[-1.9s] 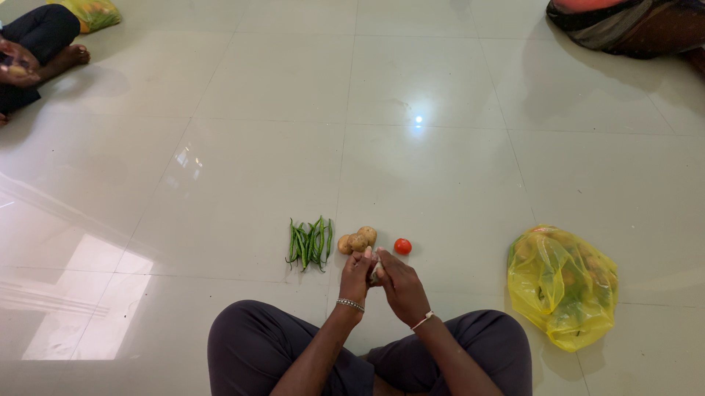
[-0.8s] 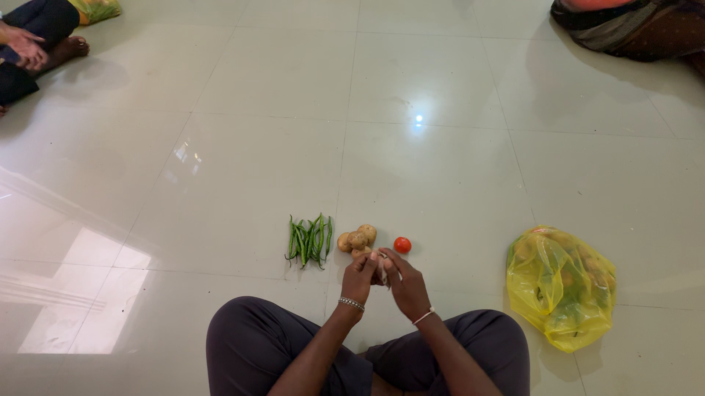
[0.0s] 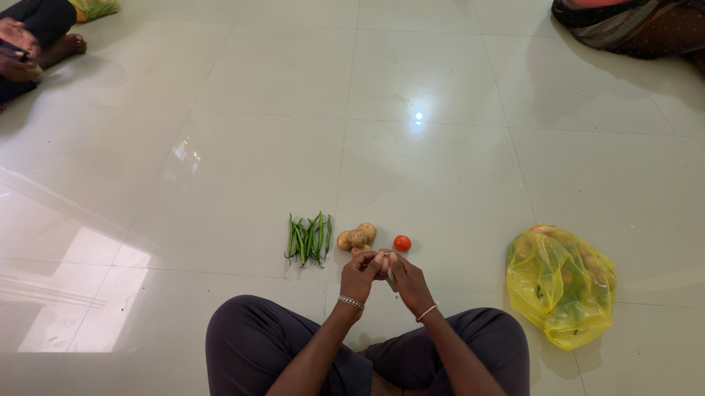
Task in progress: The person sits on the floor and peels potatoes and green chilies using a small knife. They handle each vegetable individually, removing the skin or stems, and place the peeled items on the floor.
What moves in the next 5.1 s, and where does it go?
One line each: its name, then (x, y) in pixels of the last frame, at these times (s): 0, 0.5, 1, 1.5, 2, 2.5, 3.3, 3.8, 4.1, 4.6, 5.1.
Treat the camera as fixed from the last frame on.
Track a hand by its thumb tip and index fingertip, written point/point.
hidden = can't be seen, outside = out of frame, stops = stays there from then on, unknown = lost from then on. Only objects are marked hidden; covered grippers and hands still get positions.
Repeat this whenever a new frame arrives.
small beige cloth: (391, 275) (382, 275) (390, 258) (373, 262) (380, 265) (378, 267) (379, 261) (379, 264) (378, 261) stops
left hand: (379, 256)/(382, 255) (369, 251)/(377, 253) (372, 251)/(377, 257) (366, 254)/(371, 255) (372, 253)/(377, 256) (375, 252)/(376, 257) (373, 254)/(386, 261) (362, 250)/(375, 254) (370, 253)/(382, 257) (376, 256)/(386, 259) (377, 256)/(390, 260)
right hand: (393, 257)/(383, 254) (382, 263)/(384, 244) (396, 255)/(395, 240) (385, 264)/(384, 246) (385, 262)/(382, 250) (381, 266)/(380, 252) (381, 265)/(380, 251) (385, 261)/(380, 248) (380, 266)/(379, 247) (393, 254)/(382, 251) (385, 262)/(385, 245)

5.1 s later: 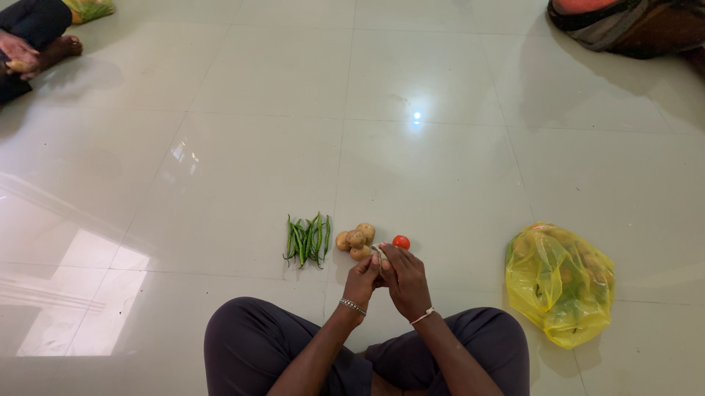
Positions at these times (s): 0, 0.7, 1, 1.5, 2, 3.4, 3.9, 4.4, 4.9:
left hand: (376, 255)/(389, 260) (365, 255)/(369, 252) (375, 258)/(379, 255) (367, 254)/(379, 253) (371, 257)/(383, 253) (368, 256)/(376, 255) (371, 256)/(379, 258) stops

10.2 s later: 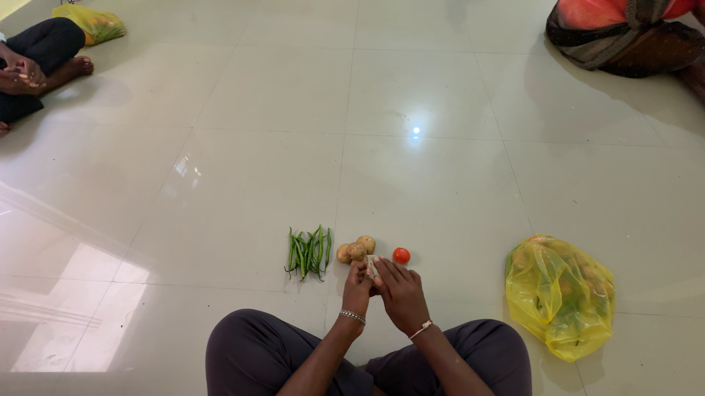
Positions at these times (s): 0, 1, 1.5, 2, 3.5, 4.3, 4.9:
right hand: (377, 279)/(377, 259) (383, 274)/(380, 258) (384, 273)/(383, 256) (389, 268)/(383, 260) (376, 278)/(376, 258) (376, 279)/(376, 257) (386, 269)/(383, 256)

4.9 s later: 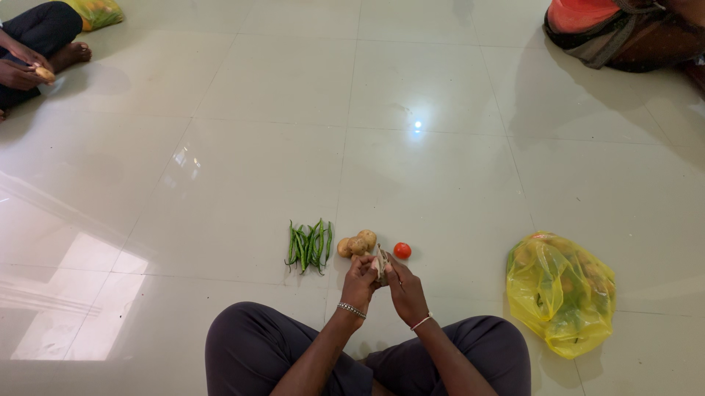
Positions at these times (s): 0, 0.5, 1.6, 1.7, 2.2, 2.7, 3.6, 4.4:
small red onion: (373, 265) (378, 270) (382, 271) (382, 271) (366, 260) (381, 260) (408, 258) (438, 250)
small beige cloth: (381, 264) (387, 264) (384, 268) (390, 268) (374, 281) (379, 290) hidden hidden
left hand: (374, 262)/(377, 258) (381, 266)/(384, 261) (379, 268)/(383, 265) (383, 267)/(387, 268) (367, 257)/(364, 255) (353, 249)/(346, 251) (388, 276)/(374, 277) (379, 304)/(370, 291)
right hand: (388, 265)/(385, 252) (398, 261)/(385, 260) (392, 265)/(386, 262) (398, 263)/(384, 265) (384, 274)/(373, 278) (386, 289)/(377, 283) (406, 267)/(413, 262) (434, 254)/(443, 248)

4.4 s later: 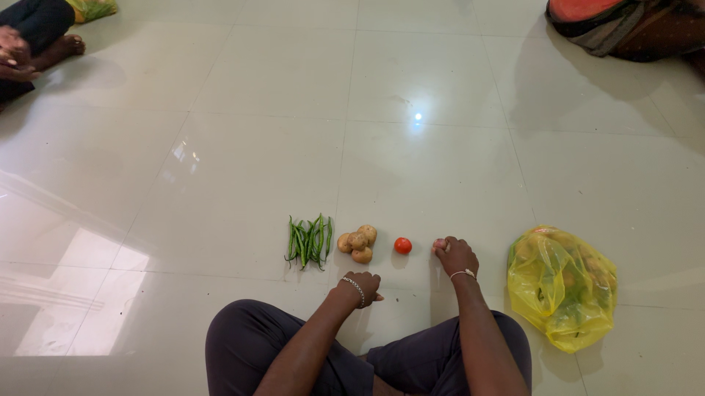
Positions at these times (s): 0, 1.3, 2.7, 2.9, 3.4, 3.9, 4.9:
green chili: hidden hidden hidden hidden (565, 314) (584, 265) (374, 235)
left hand: (381, 299)/(371, 286) (380, 297)/(372, 285) (379, 299)/(370, 287) (379, 298)/(370, 286) (379, 299)/(370, 287) (387, 291)/(378, 280) (376, 247)/(378, 258)
right hand: (436, 249)/(445, 243) (572, 320)/(579, 323) (534, 295)/(553, 296) (544, 295)/(556, 296) (555, 325)/(569, 325) (569, 310)/(581, 304) (406, 264)/(404, 246)

